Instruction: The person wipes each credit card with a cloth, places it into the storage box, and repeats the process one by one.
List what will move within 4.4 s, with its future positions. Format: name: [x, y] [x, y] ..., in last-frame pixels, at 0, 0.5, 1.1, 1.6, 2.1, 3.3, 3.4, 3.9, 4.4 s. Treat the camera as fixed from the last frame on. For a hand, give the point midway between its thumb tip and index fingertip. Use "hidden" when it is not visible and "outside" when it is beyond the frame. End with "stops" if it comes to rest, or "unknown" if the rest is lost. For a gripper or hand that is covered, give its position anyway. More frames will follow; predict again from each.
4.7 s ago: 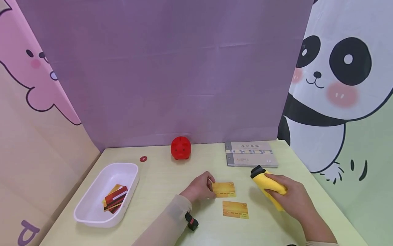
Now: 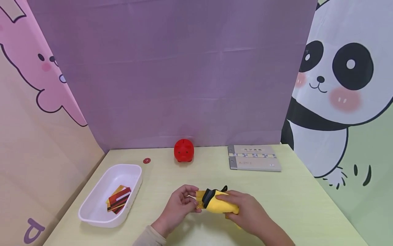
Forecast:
folded yellow cloth with black trim: [219, 204] [228, 197] [231, 195] [231, 195] [231, 195] [232, 193] [232, 193] [226, 193] [218, 198]
right hand: [227, 203] [235, 196] [237, 192] [237, 192] [237, 192] [238, 190] [238, 189] [233, 191] [226, 197]

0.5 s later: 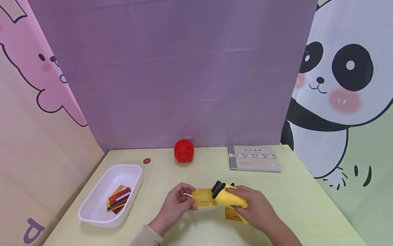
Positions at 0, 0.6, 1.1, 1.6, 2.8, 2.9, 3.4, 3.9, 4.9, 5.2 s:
folded yellow cloth with black trim: [228, 197] [231, 195] [231, 195] [231, 195] [232, 193] [232, 193] [226, 194] [219, 198] [220, 200] [215, 203]
right hand: [235, 196] [237, 192] [237, 192] [237, 192] [239, 190] [238, 190] [233, 191] [226, 197] [227, 198] [223, 201]

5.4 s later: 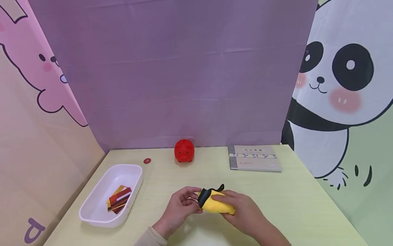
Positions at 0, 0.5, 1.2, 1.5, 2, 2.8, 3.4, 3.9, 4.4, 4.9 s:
folded yellow cloth with black trim: [215, 204] [225, 200] [243, 192] [244, 191] [245, 191] [244, 192] [251, 190] [254, 188] stops
gold credit card: [205, 198] [205, 195] [205, 196] [205, 196] [205, 195] [197, 188] [179, 181] [160, 177] [140, 175] [123, 178]
left hand: [208, 195] [203, 191] [202, 192] [202, 192] [201, 191] [194, 185] [177, 180] [161, 177] [142, 177] [127, 179]
right hand: [223, 202] [232, 198] [247, 188] [249, 187] [249, 188] [248, 188] [254, 187] [257, 185] stops

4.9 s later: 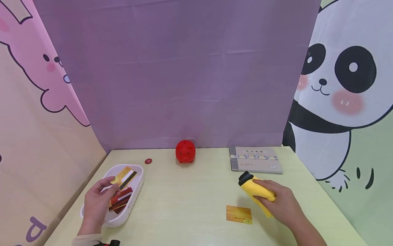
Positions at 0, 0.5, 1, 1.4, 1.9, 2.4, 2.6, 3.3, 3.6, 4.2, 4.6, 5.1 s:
folded yellow cloth with black trim: [256, 189] [256, 190] [255, 191] [255, 191] [256, 191] [260, 190] [264, 190] [271, 189] [274, 189] stops
gold credit card: [124, 178] [122, 186] [126, 188] [126, 190] [123, 200] stops
left hand: [128, 179] [128, 183] [131, 186] [131, 186] [131, 184] [138, 179] [144, 177] [184, 178] [199, 181] [220, 186] [231, 194] [237, 199]
right hand: [260, 187] [259, 187] [259, 188] [259, 188] [259, 187] [264, 186] [267, 186] [273, 185] [275, 185] stops

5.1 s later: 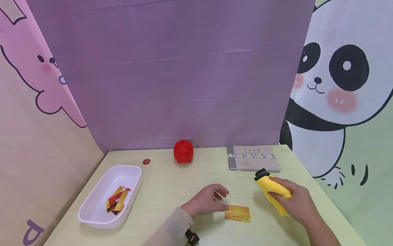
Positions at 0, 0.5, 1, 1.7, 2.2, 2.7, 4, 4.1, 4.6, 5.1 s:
folded yellow cloth with black trim: [273, 187] [272, 188] [271, 188] [271, 189] [270, 189] [270, 189] [246, 194] [244, 193] [231, 187] [225, 194]
gold credit card: [238, 213] [238, 213] [238, 213] [237, 214] [237, 214] [236, 210] [211, 204] [210, 201] [208, 198] [208, 198]
left hand: [235, 198] [237, 203] [238, 209] [236, 208] [236, 209] [235, 201] [209, 195] [208, 193] stops
right hand: [274, 183] [273, 183] [273, 184] [273, 184] [273, 184] [272, 185] [249, 190] [248, 189] [235, 184] [229, 191]

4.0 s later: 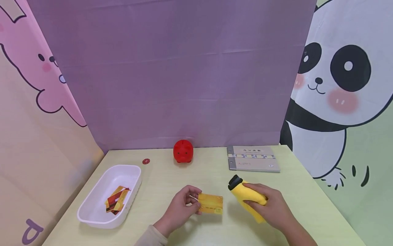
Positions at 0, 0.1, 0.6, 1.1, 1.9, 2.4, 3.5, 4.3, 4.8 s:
folded yellow cloth with black trim: [246, 194] [244, 194] [230, 188] [224, 194] [218, 199] [225, 196] [224, 200] [233, 192] [232, 192]
gold credit card: [210, 204] [209, 201] [207, 199] [207, 198] [206, 202] [210, 201] [207, 200] [206, 196] [205, 192]
right hand: [249, 190] [247, 190] [235, 185] [229, 191] [226, 199] [232, 195] [229, 199] [237, 191] [237, 191]

